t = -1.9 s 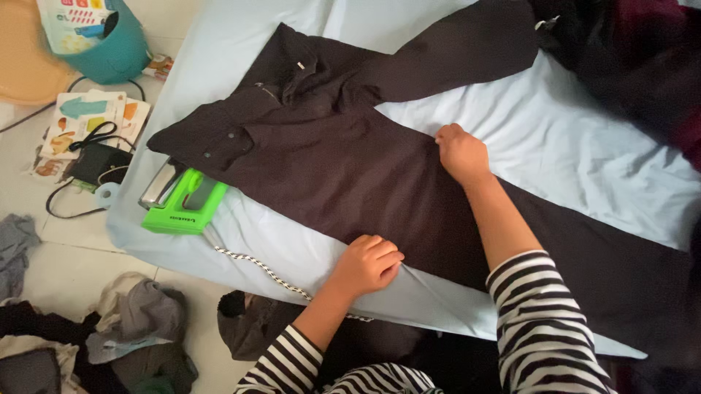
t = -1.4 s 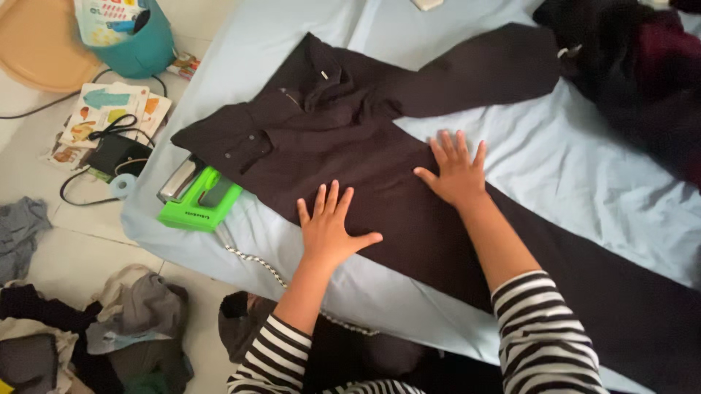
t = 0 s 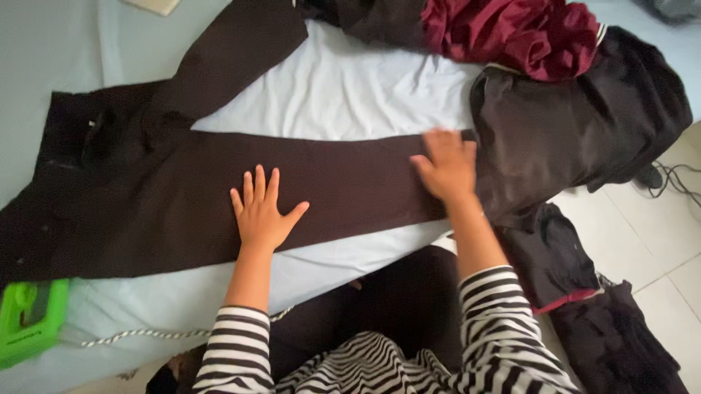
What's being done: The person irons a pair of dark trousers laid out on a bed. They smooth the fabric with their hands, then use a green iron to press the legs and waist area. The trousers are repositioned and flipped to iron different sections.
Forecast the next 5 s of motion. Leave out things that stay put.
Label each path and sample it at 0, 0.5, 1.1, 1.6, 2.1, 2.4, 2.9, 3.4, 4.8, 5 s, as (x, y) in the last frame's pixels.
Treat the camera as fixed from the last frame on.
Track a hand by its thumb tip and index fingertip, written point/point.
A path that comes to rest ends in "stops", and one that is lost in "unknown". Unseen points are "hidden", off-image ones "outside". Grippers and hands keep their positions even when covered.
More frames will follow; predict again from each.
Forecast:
green iron: (28, 320) (28, 320) (28, 320) (28, 320) (28, 320) (28, 320) (27, 305) outside (197, 262) (195, 263)
black garment with white trim: (570, 126) (570, 126) (545, 124) (541, 134) (548, 125) (514, 123) stops
left hand: (306, 206)/(273, 169) (307, 199)/(273, 164) (396, 217)/(385, 177) (409, 219)/(402, 182) (409, 221)/(403, 183) (391, 283)/(393, 250) (58, 303)/(37, 299) outside (91, 278)/(99, 292) (89, 278)/(99, 292)
right hand: (413, 159)/(427, 133) (457, 222)/(469, 201) (565, 170)/(546, 173) (583, 172)/(573, 179) (611, 167)/(643, 178) (496, 196)/(532, 193) (294, 296)/(301, 284) outside (129, 297)/(153, 262) (128, 296)/(152, 263)

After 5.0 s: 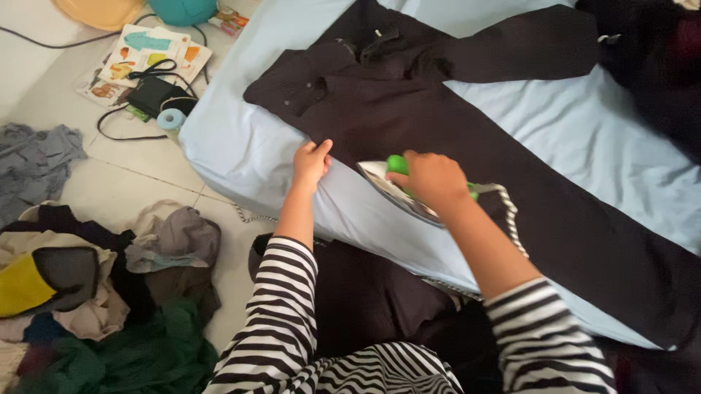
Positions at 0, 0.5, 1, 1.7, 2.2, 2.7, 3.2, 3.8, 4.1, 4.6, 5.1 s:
green iron: (414, 188) (409, 185) (428, 162) (449, 145) (475, 128) (481, 128) (502, 190) (493, 149) (514, 151) (496, 165) (469, 132)
left hand: (330, 142)/(327, 156) (329, 142)/(329, 153) (330, 143)/(327, 157) (405, 166)/(386, 125) (403, 165)/(386, 123) (404, 165)/(388, 125) (402, 164)/(387, 124) (403, 164)/(388, 123) (402, 164)/(387, 124) (397, 155)/(386, 120) (401, 160)/(385, 117)
right hand: (386, 177)/(410, 167) (382, 169)/(409, 159) (401, 147)/(431, 138) (435, 121)/(463, 114) (456, 97)/(486, 97) (462, 101)/(488, 100) (486, 181)/(511, 172) (480, 123)/(510, 121) (504, 120)/(536, 130) (488, 144)/(513, 141) (453, 113)/(478, 101)

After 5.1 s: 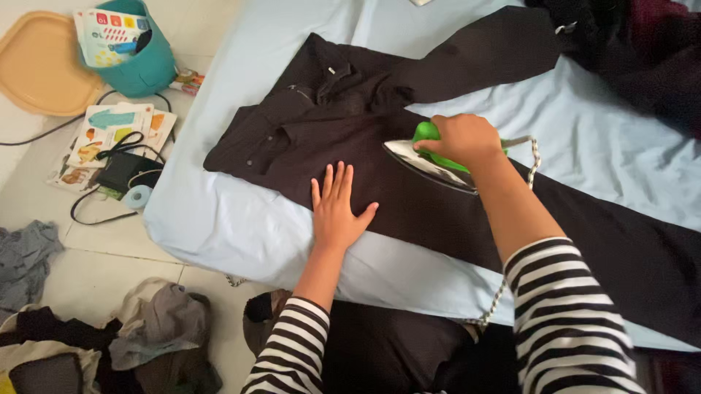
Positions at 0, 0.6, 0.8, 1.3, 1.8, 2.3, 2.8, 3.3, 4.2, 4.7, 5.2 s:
green iron: (440, 158) (441, 141) (429, 173) (404, 225) (422, 244) (564, 253) (560, 193) (653, 244) (605, 205) (645, 227) (547, 181)
left hand: (374, 206)/(347, 166) (373, 205)/(347, 166) (357, 198)/(337, 168) (307, 215)/(282, 182) (338, 205)/(317, 180) (452, 214)/(437, 180) stops
right hand: (418, 147)/(441, 128) (411, 123)/(441, 114) (399, 160)/(426, 146) (374, 218)/(392, 199) (391, 231)/(416, 212) (538, 237)/(564, 221) (539, 165)/(571, 161) (633, 216)/(676, 212) (578, 184)/(612, 175) (625, 205)/(661, 200) (524, 159)/(553, 149)

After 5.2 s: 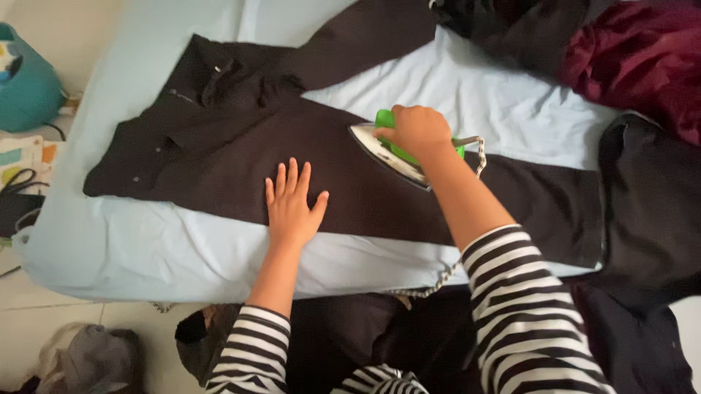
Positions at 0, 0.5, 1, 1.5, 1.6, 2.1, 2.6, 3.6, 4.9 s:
green iron: (399, 150) (442, 197) (458, 239) (319, 229) (284, 223) (346, 227) (317, 159) (321, 141) (465, 196)
left hand: (324, 194)/(305, 163) (321, 190)/(305, 161) (309, 199)/(295, 166) (205, 203)/(197, 175) (200, 202)/(195, 176) (202, 203)/(192, 176) (213, 207)/(193, 177) (214, 207)/(194, 178) (238, 205)/(220, 173)
right hand: (374, 134)/(399, 121) (417, 186)/(445, 171) (436, 234)/(459, 210) (291, 229)/(310, 205) (251, 223)/(275, 198) (317, 218)/(344, 196) (287, 143)/(320, 128) (286, 123)/(316, 111) (448, 161)/(482, 164)

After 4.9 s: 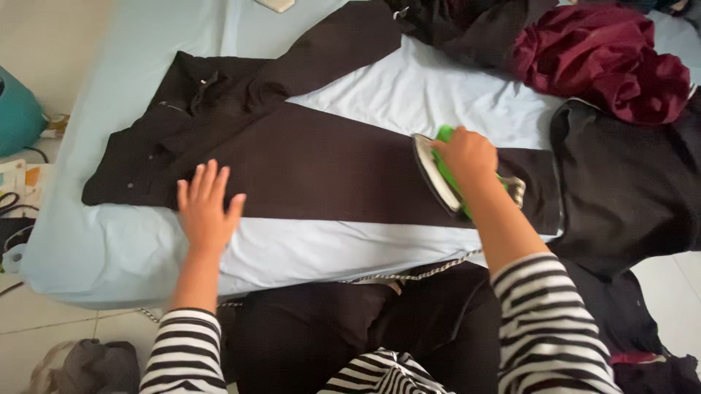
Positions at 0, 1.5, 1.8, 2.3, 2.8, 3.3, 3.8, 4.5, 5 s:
green iron: (449, 175) (467, 213) (445, 204) (303, 209) (288, 211) (235, 202) (347, 195) (501, 197) (596, 221)
dark trousers: (292, 159) (292, 159) (292, 159) (292, 159) (292, 159) (292, 159) (292, 159) (292, 159) (319, 136)
left hand: (245, 196)/(228, 167) (344, 226)/(328, 188) (326, 230)/(305, 199) (273, 257)/(215, 238) (272, 257)/(214, 240) (277, 256)/(218, 241) (279, 248)/(216, 235) (409, 190)/(392, 154) (517, 144)/(515, 125)
right hand: (430, 145)/(460, 145) (449, 210)/(463, 188) (426, 195)/(450, 180) (270, 209)/(292, 187) (257, 212)/(279, 190) (203, 204)/(227, 183) (322, 180)/(347, 169) (487, 174)/(516, 173) (608, 204)/(632, 218)

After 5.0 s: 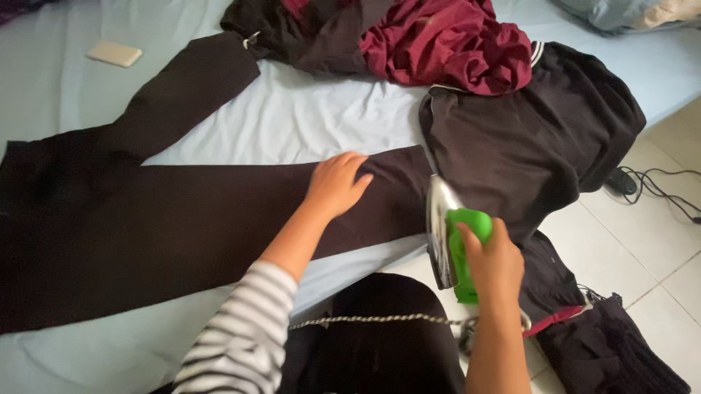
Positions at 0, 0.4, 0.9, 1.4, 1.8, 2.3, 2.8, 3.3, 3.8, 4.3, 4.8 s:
green iron: (456, 243) (475, 241) (439, 214) (427, 203) (431, 206) (428, 206) (421, 215) (402, 203) (391, 223) (394, 208) (402, 214)
dark trousers: (148, 228) (152, 234) (147, 238) (128, 252) stops
left hand: (369, 177)/(364, 157) (408, 161)/(402, 157) (371, 167)/(363, 159) (349, 171)/(341, 166) (346, 170)/(339, 166) (344, 172)/(338, 169) (343, 174)/(336, 171) (339, 174)/(335, 173) (333, 165)/(334, 167) (336, 172)/(332, 173) (335, 170)/(330, 172)
right hand: (460, 225)/(485, 231) (481, 230)/(503, 239) (431, 195)/(457, 196) (422, 180)/(446, 180) (425, 183)/(449, 184) (421, 179)/(445, 177) (412, 191)/(439, 187) (381, 190)/(408, 178) (371, 206)/(400, 193) (375, 193)/(404, 183) (380, 194)/(409, 184)

